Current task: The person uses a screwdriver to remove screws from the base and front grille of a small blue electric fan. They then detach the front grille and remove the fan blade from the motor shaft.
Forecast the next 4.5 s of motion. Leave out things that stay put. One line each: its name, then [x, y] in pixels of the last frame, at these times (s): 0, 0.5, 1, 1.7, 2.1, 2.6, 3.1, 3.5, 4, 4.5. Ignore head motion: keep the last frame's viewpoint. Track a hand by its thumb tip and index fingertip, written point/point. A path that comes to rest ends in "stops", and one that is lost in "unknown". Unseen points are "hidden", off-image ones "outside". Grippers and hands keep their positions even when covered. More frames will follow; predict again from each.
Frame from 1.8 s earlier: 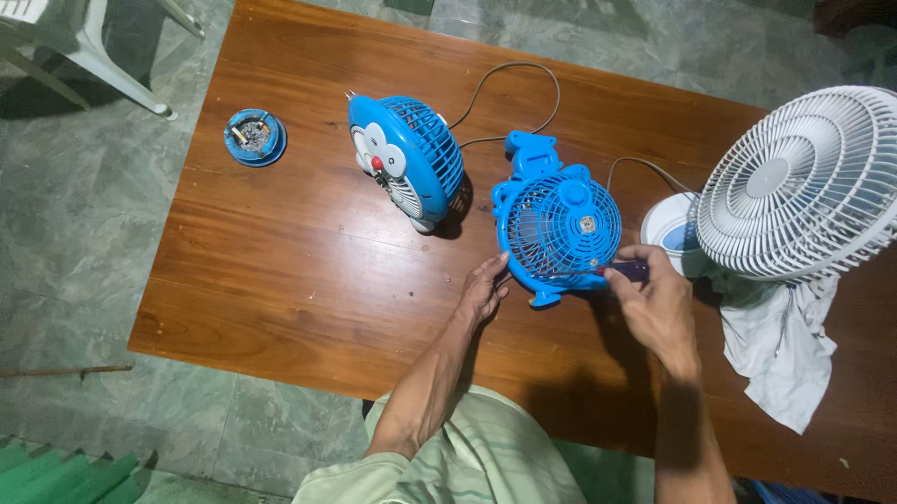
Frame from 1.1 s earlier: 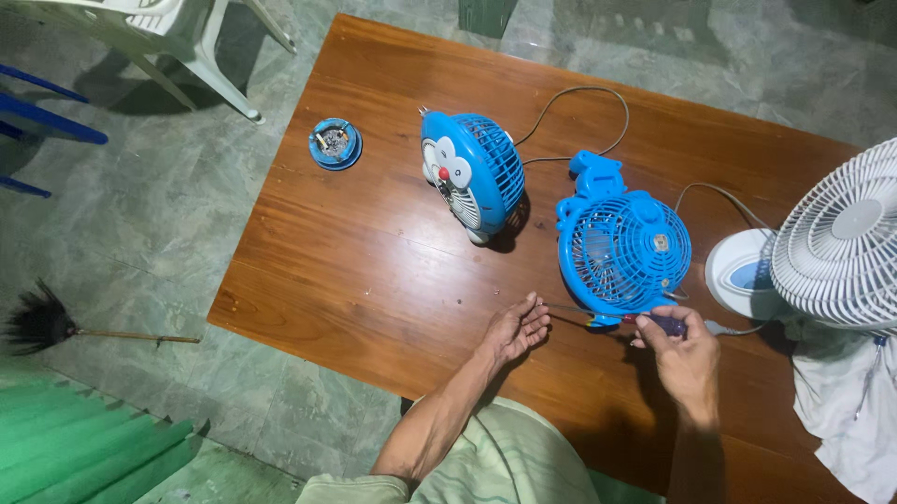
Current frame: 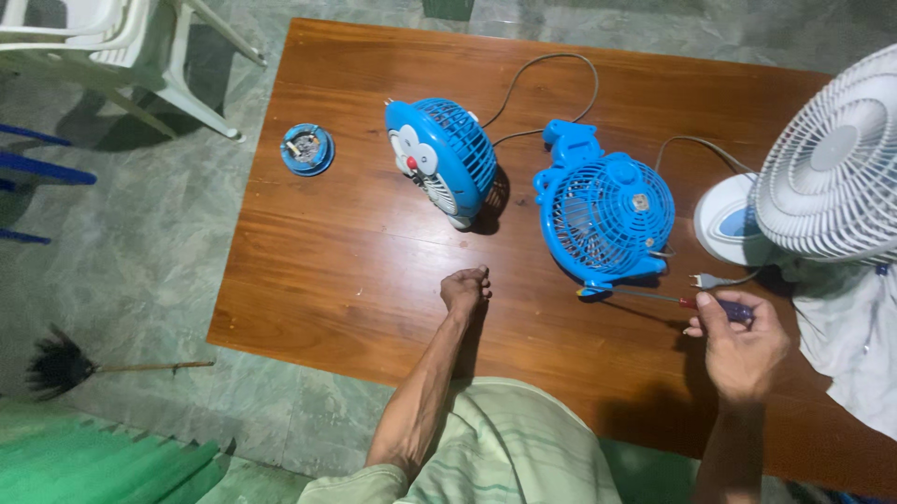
screwdriver with purple handle: [697, 304] [694, 300] [656, 280] [634, 290] [634, 287] [634, 287] [635, 283] [634, 283] [633, 284] [624, 291]
left hand: [484, 266]/[485, 273] [577, 302]/[556, 283] [596, 302]/[590, 291] [591, 305]/[590, 297] [592, 304]/[590, 297] [590, 304]/[589, 296] [589, 302]/[588, 294] stops
right hand: [706, 297]/[721, 296] [695, 291]/[710, 291] [645, 273]/[670, 271] [621, 286]/[643, 289] [635, 283]/[657, 287] [635, 282]/[655, 291] [630, 281]/[651, 290] [631, 284]/[652, 290] [627, 281]/[645, 287] [619, 291]/[633, 287]

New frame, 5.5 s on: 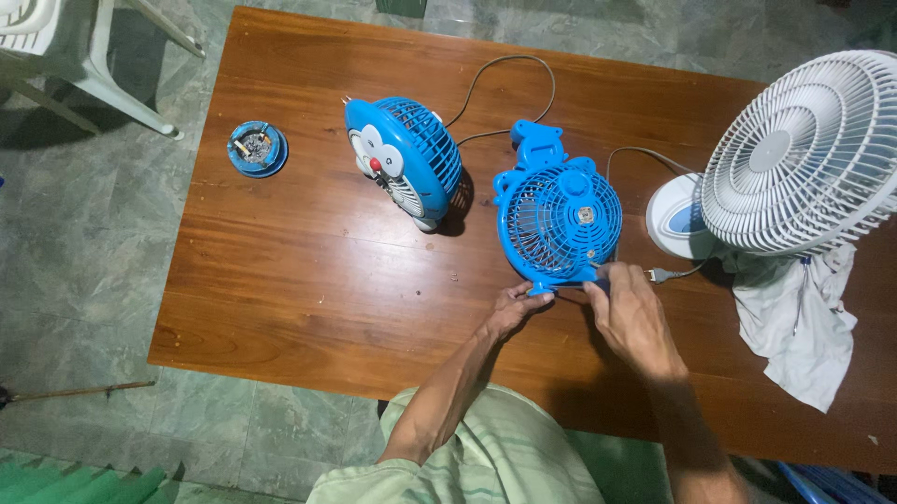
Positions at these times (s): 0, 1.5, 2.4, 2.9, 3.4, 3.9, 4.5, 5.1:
screwdriver with purple handle: [597, 284] [599, 283] [599, 287] [596, 291] [632, 290] [608, 300] [607, 308] [652, 338]
left hand: [548, 296]/[548, 285] [550, 296]/[547, 284] [547, 295]/[544, 284] [548, 296]/[544, 284] [542, 299]/[537, 284] [494, 289]/[503, 292] [466, 274]/[469, 285] [450, 266]/[450, 277]
right hand: [592, 284]/[604, 275] [595, 285]/[608, 273] [594, 288]/[603, 270] [594, 292]/[600, 270] [630, 289]/[639, 278] [612, 299]/[617, 289] [618, 306]/[623, 300] [668, 338]/[672, 335]

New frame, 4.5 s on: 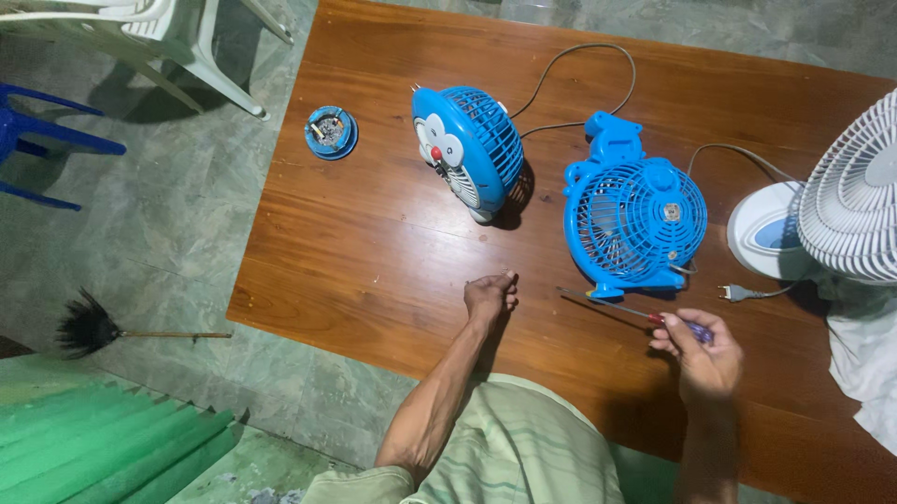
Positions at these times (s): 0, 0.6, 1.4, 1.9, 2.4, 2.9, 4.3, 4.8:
small blue fan with clip-shaped top: [634, 220] [634, 220] [621, 213] [617, 224] [611, 226] [628, 216] [618, 224] [633, 230]
screwdriver with purple handle: [662, 321] [710, 359] [731, 401] [724, 408] [728, 378] [787, 374] [811, 358] [817, 359]
left hand: [512, 271]/[514, 282] [495, 261]/[494, 273] [593, 280]/[581, 285] [554, 260]/[550, 264] [537, 264]/[533, 271] [563, 273]/[572, 287] [541, 223]/[518, 191] [550, 265]/[539, 229]
right hand: [674, 320]/[681, 314] [730, 361]/[736, 359] [762, 401]/[758, 400] [748, 402]/[740, 402] [727, 372]/[745, 374] [791, 369]/[800, 366] [831, 352]/[839, 357] [843, 358]/[852, 361]

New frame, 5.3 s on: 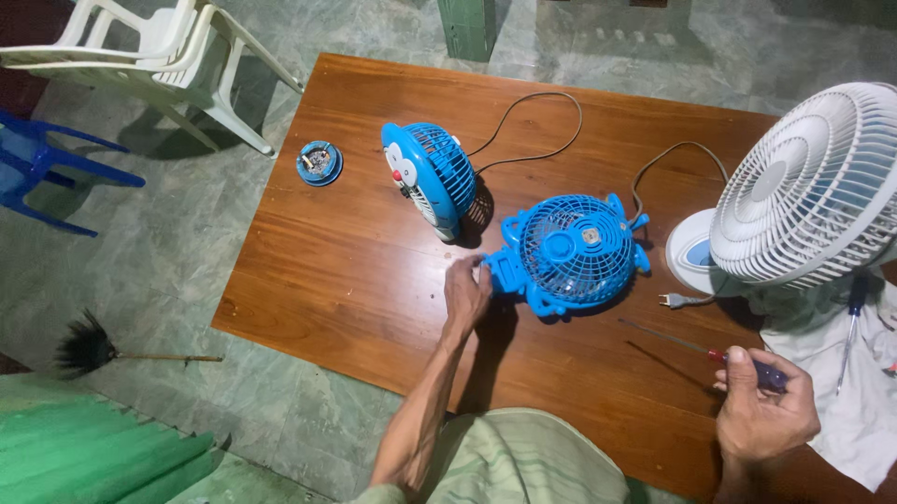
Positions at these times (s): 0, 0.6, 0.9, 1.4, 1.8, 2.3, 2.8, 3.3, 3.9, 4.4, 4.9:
screwdriver with purple handle: [720, 357] [719, 362] [706, 358] [676, 358] [651, 344] [612, 318] [589, 309] [576, 305] [581, 303] [578, 299] [579, 295]
left hand: [485, 266]/[479, 257] [538, 336]/[539, 345] [535, 316]/[537, 316] [544, 324]/[546, 325] [560, 333]/[558, 334] [569, 330]/[570, 330] [516, 294]/[520, 290] [523, 299]/[526, 295] [533, 311]/[532, 304] stops
right hand: [738, 359]/[749, 363] [738, 363]/[748, 369] [724, 356]/[733, 362] [683, 350]/[695, 350] [654, 336]/[670, 336] [597, 311]/[613, 309] [570, 303]/[589, 299] [558, 301]/[581, 296] [556, 302]/[593, 307] [554, 299]/[590, 300] [563, 287]/[597, 290]

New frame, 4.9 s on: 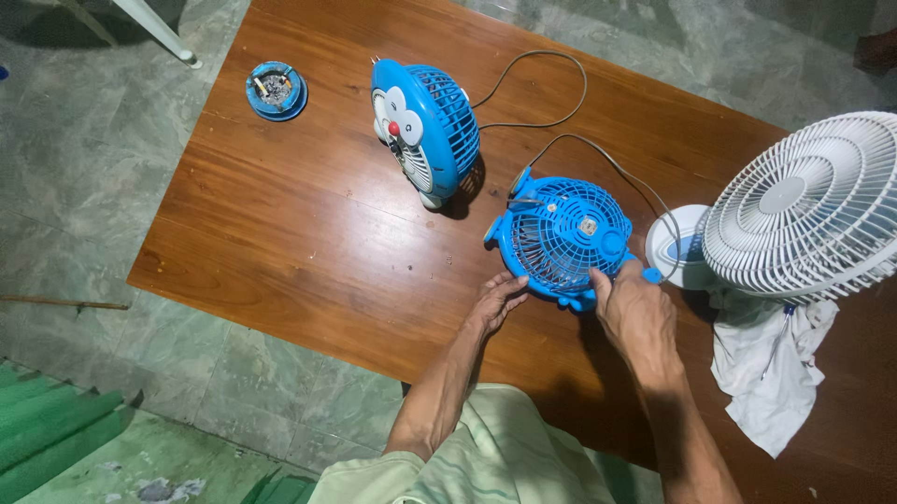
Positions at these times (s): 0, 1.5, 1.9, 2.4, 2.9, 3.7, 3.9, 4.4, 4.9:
right hand: [594, 273]/[625, 277] [601, 265]/[626, 270] [597, 262]/[618, 260] [605, 268]/[625, 271] [601, 265]/[615, 265] [599, 273]/[606, 264] [593, 270]/[608, 264] [605, 269]/[620, 256] [601, 270]/[612, 257]

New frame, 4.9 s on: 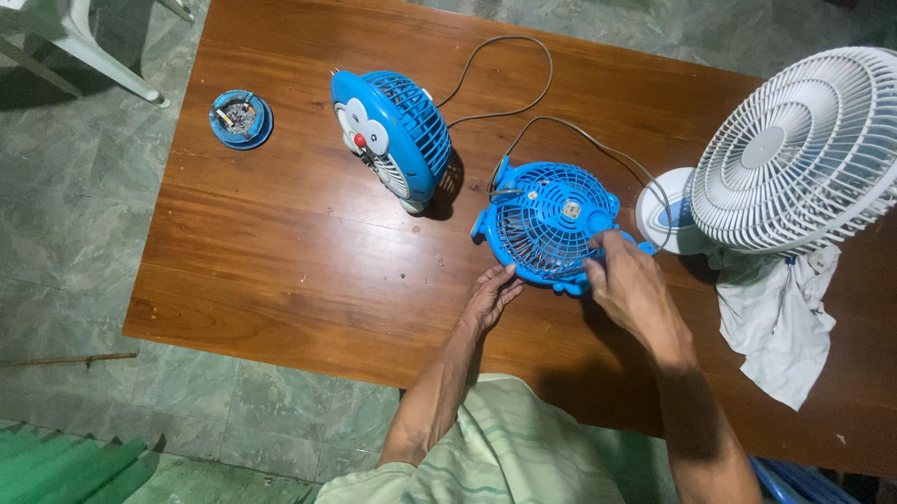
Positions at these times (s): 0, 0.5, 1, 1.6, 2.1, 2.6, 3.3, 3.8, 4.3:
screwdriver with purple handle: [596, 258] [590, 260] [619, 263] [608, 277] [588, 272] [592, 274] [541, 253] [528, 243] [516, 223]
left hand: [511, 267]/[513, 267] [511, 267]/[512, 266] [510, 266]/[513, 264] [493, 280]/[508, 290] [463, 274]/[463, 286] [431, 262]/[436, 279] [497, 255]/[497, 247] stops
right hand: [586, 259]/[595, 244] [576, 267]/[581, 243] [606, 259]/[620, 240] [603, 273]/[613, 262] [590, 263]/[598, 263] [588, 258]/[603, 265] [521, 249]/[543, 246] [508, 240]/[534, 242] [502, 213]/[531, 211]

